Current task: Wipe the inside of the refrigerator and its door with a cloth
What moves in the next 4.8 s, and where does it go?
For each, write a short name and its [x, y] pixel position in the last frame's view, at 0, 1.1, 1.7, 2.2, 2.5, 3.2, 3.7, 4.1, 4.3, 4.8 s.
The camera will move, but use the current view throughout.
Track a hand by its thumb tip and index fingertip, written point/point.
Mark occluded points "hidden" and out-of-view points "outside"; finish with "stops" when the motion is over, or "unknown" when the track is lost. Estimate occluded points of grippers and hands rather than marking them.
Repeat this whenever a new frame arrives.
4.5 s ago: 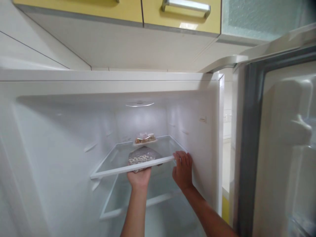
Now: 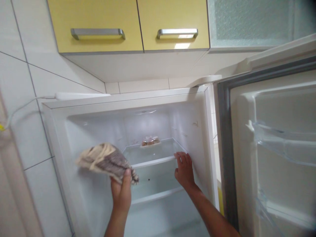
brown patterned cloth: [106, 162] [175, 150] [172, 144] [170, 141] [174, 144] [144, 159] [147, 159] [131, 150] [133, 148] [130, 153]
left hand: [126, 174]/[119, 163] [150, 161]/[150, 155] [131, 170]/[129, 163] [131, 170]/[129, 164] [131, 170]/[129, 164] [130, 170]/[129, 164] [126, 169]/[125, 161] [127, 172]/[123, 161] [128, 173]/[124, 163] [129, 175]/[122, 161]
right hand: [180, 168]/[174, 155] [163, 156]/[168, 151] unknown

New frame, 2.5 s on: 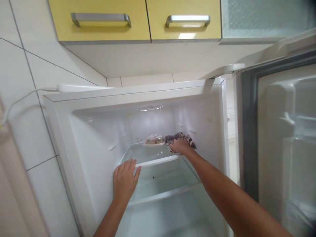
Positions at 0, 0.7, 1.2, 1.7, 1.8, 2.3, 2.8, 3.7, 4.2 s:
brown patterned cloth: [181, 140] [151, 156] [155, 157] [136, 148] [137, 145] [136, 151] [182, 146] [141, 158] [137, 145]
left hand: [138, 168]/[136, 161] [138, 168]/[136, 161] [133, 167]/[132, 158] [134, 170]/[130, 158] [136, 171]/[131, 161] [137, 172]/[129, 158] [136, 172]/[133, 163] [160, 154]/[153, 152] [148, 146]/[147, 144]
right hand: [170, 145]/[174, 143] [143, 157]/[145, 152] [143, 161]/[145, 154] [124, 156]/[129, 149] [126, 151]/[131, 145] [126, 159]/[128, 154] [170, 150]/[172, 148] [170, 145]/[166, 140] [183, 154]/[180, 151]

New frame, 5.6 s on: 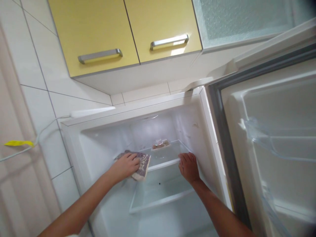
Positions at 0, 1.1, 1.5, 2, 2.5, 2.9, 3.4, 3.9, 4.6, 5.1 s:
brown patterned cloth: [135, 163] [130, 146] [132, 146] [116, 162] [115, 138] [127, 135] [125, 137] [99, 161] [131, 146] [130, 147]
left hand: [136, 168]/[139, 169] [136, 155]/[137, 155] [136, 154]/[136, 154] [124, 174]/[125, 172] [122, 144]/[122, 145] [131, 140]/[132, 141] [131, 142]/[131, 144] [108, 174]/[115, 168] [135, 153]/[136, 155] [138, 154]/[138, 156]

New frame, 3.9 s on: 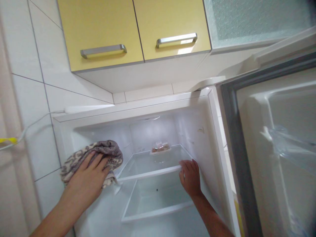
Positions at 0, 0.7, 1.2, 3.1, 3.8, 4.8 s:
brown patterned cloth: [92, 163] [129, 147] [129, 148] [125, 150] hidden [155, 127]
left hand: [101, 177]/[110, 171] [133, 154]/[134, 157] [137, 156]/[136, 158] [131, 155]/[134, 157] unknown

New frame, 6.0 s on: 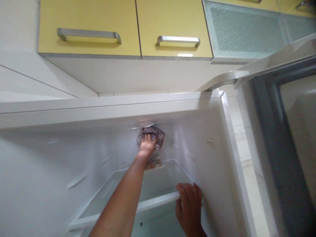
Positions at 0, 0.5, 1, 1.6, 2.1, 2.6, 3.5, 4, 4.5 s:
brown patterned cloth: [151, 138] [132, 141] [131, 145] [167, 147] [179, 155] [193, 159] [177, 146] [179, 150] [189, 150]
left hand: [154, 146]/[157, 140] [141, 147]/[137, 140] [146, 146]/[142, 141] [171, 152]/[169, 150] [178, 154]/[180, 149] [204, 159]/[194, 157] [108, 208]/[111, 200] [106, 208]/[109, 201] [104, 209]/[108, 202]
right hand: [183, 197]/[175, 188] [183, 197]/[176, 189] [183, 197]/[176, 188] [183, 198]/[176, 189] [187, 206]/[175, 189] [176, 177]/[167, 163] [171, 153]/[167, 149] [174, 161]/[172, 158] [182, 160]/[178, 153]

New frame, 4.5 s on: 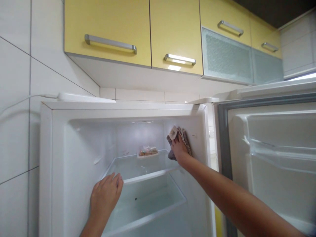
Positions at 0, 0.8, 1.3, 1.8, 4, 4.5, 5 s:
brown patterned cloth: [179, 142] [167, 130] [170, 144] hidden [167, 125] [160, 124] [162, 124]
right hand: [173, 149]/[170, 144] [161, 135]/[160, 131] [166, 151]/[162, 150] unknown

